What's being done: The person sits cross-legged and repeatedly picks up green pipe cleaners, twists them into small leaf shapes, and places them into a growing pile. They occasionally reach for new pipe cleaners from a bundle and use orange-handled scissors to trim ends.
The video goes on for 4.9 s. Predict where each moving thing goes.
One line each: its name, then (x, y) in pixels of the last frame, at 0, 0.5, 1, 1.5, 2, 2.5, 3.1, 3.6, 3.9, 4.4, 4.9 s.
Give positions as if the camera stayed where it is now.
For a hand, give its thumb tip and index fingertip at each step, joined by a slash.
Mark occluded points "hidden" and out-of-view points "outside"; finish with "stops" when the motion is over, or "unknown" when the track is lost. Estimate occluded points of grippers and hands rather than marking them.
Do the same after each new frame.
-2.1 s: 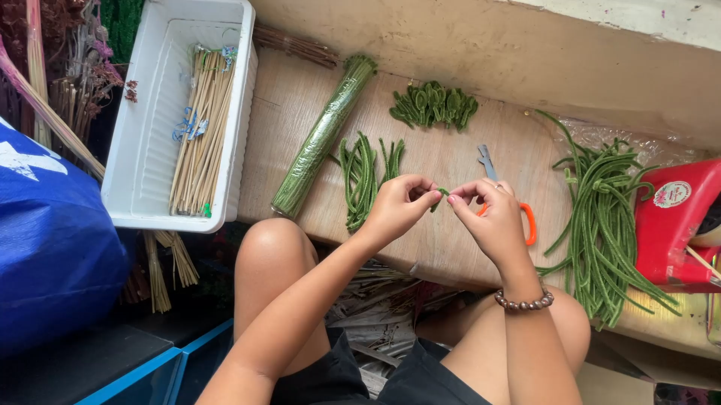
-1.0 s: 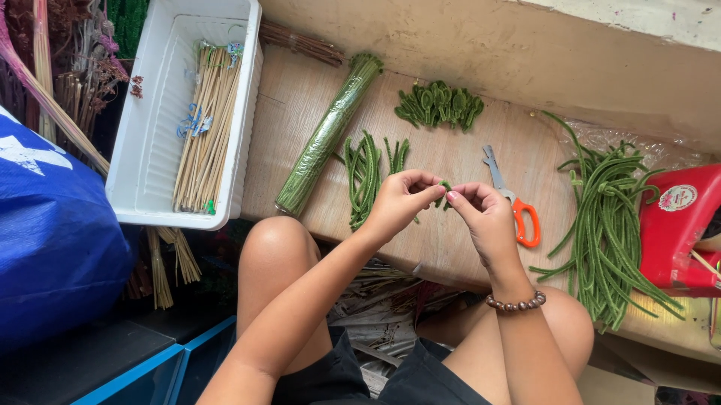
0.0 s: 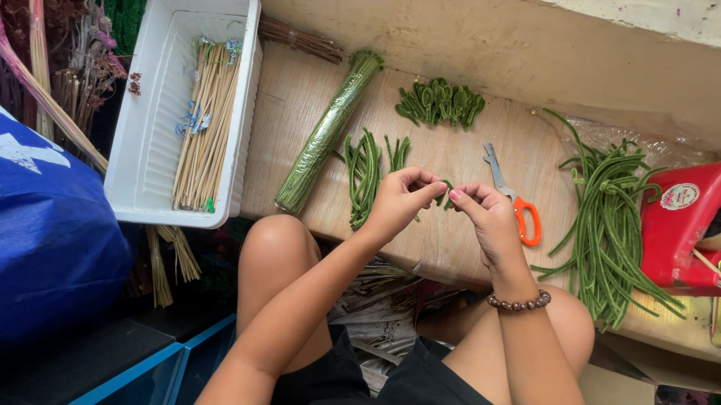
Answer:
left hand: (441, 188)/(441, 185) (439, 184)/(439, 182) (447, 191)/(445, 186) (444, 181)/(444, 179) (444, 194)/(444, 197) (442, 188)/(443, 190) (444, 185)/(445, 190) (443, 199)/(442, 200) stops

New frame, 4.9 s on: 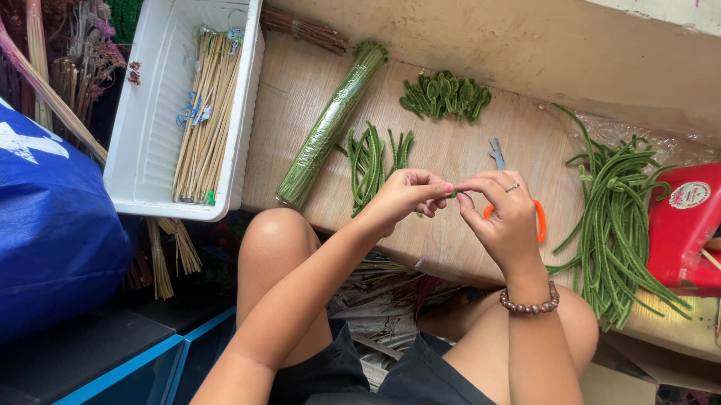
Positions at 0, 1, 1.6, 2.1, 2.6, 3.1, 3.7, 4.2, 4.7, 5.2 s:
green pipe cleaner: (454, 192) (455, 186) (454, 183) (447, 175) (452, 181) (449, 182) (447, 172) (440, 170) (440, 170) (481, 99)
left hand: (448, 187)/(449, 193) (448, 185)/(448, 189) (445, 181)/(444, 185) (440, 172)/(440, 174) (443, 178)/(444, 180) (442, 179)/(440, 180) (447, 170)/(448, 168) (445, 173)/(446, 177) (415, 139)/(436, 131) (365, 114)/(395, 111)
right hand: (462, 191)/(460, 190) (465, 185)/(463, 188) (460, 187)/(464, 183) (499, 173)/(494, 179) (451, 181)/(456, 174) (453, 185)/(456, 190) (448, 184)/(445, 184) (441, 181)/(435, 183) (444, 182)/(441, 185) (473, 106)/(475, 113)

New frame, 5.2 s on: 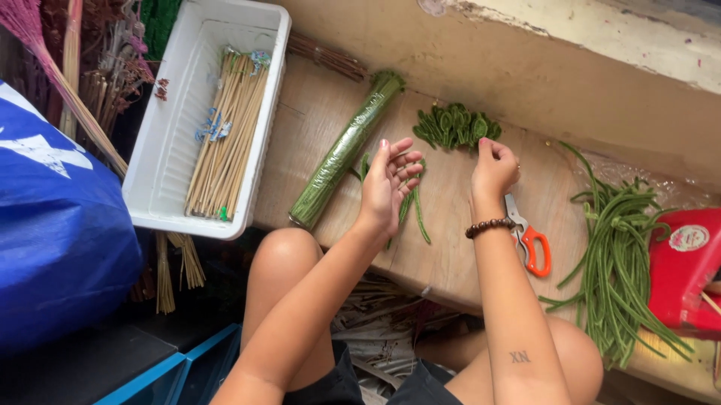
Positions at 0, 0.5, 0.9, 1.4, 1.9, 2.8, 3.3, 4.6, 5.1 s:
green pipe cleaner: (419, 207) (419, 207) (415, 206) (457, 271) (486, 255) (498, 252) (501, 266) (511, 255) (534, 288)
left hand: (383, 142)/(411, 141) (360, 127)/(392, 124) (391, 137)/(405, 135) (460, 223)/(455, 222) (448, 219)/(444, 211) (459, 206)/(461, 208) (466, 213)/(465, 211) (465, 216)/(464, 221) (470, 225)/(465, 231)
right hand: (482, 139)/(483, 145) (479, 148)/(482, 154) (430, 206)/(439, 210) (476, 236)/(476, 231) (495, 229)/(492, 225) (469, 224)/(471, 223) (449, 228)/(458, 233) (467, 225)/(475, 219) (475, 230)/(475, 228)

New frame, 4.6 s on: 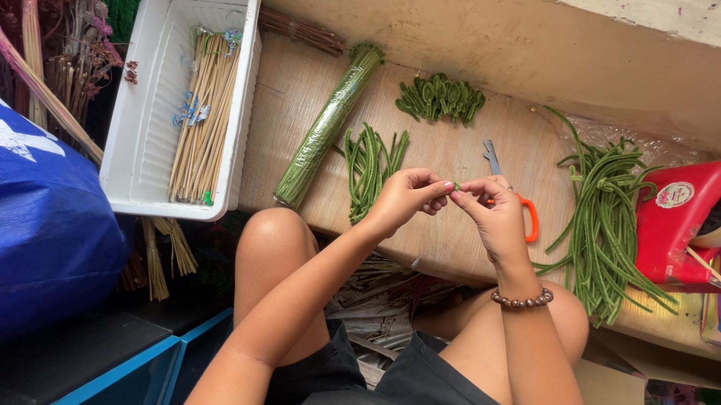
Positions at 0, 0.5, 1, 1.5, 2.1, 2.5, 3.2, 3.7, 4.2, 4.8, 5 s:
green pipe cleaner: (455, 188) (452, 200) (453, 195) (455, 192) (446, 193) (459, 183) (443, 183) (447, 174) (453, 189) stops
left hand: (449, 185)/(448, 190) (453, 193)/(450, 199) (450, 190)/(447, 195) (448, 192)/(447, 197) (438, 184)/(438, 184) (454, 192)/(451, 190) (451, 180)/(433, 162) (444, 188)/(442, 189) (445, 180)/(440, 183) (449, 180)/(446, 177) (443, 192)/(441, 189)
right hand: (452, 193)/(460, 187) (458, 196)/(458, 194) (458, 200)/(460, 189) (460, 191)/(460, 190) (453, 199)/(453, 201) (468, 184)/(468, 191) (448, 201)/(446, 200) (450, 194)/(454, 193) (459, 180)/(461, 183) (458, 188)/(457, 191) (452, 193)/(454, 196)

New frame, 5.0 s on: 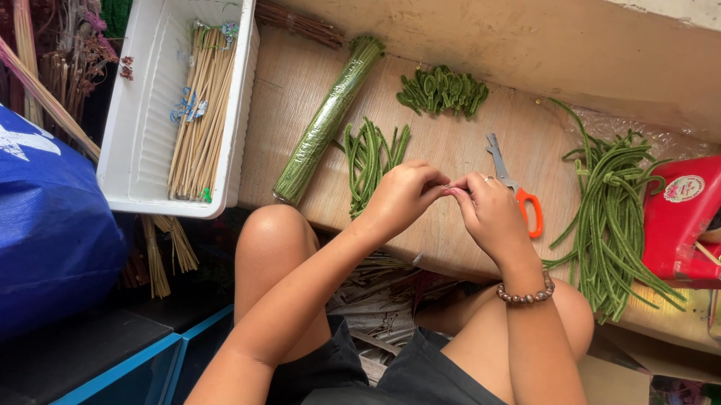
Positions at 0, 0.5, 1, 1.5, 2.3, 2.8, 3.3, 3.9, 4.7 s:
left hand: (444, 190)/(442, 186) (438, 186)/(437, 186) (443, 180)/(442, 177) (447, 177)/(446, 174) (452, 184)/(450, 181) (458, 199)/(454, 189) (452, 191)/(455, 193) (452, 184)/(454, 191) (455, 187)/(449, 197)
right hand: (454, 190)/(456, 193) (463, 186)/(459, 185) (459, 185)/(461, 180) (461, 184)/(461, 180) (458, 188)/(462, 176) (468, 182)/(472, 175) (467, 183)/(472, 176) (463, 186)/(466, 180) (469, 183)/(472, 181)

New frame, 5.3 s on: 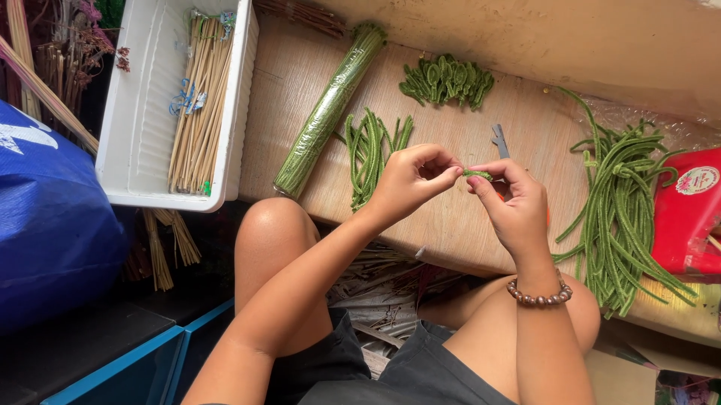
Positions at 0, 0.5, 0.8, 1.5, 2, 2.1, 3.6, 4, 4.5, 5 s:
green pipe cleaner: (475, 174) (474, 197) (476, 197) (475, 192) (474, 180) (474, 180) (466, 180) (459, 163) (451, 177) (445, 158)
left hand: (459, 171)/(456, 171) (460, 192)/(461, 192) (464, 190)/(460, 190) (466, 185)/(462, 190) (463, 183)/(465, 189) (462, 185)/(462, 180) (457, 186)/(453, 186) (453, 173)/(452, 169) (450, 171)/(452, 166) (436, 151)/(437, 161)
right hand: (472, 178)/(473, 170) (479, 188)/(474, 195) (481, 191)/(478, 197) (480, 187)/(481, 193) (482, 177)/(477, 179) (482, 176)/(479, 180) (475, 175)/(476, 170) (463, 170)/(465, 165) (457, 179)/(456, 171) (455, 164)/(468, 156)

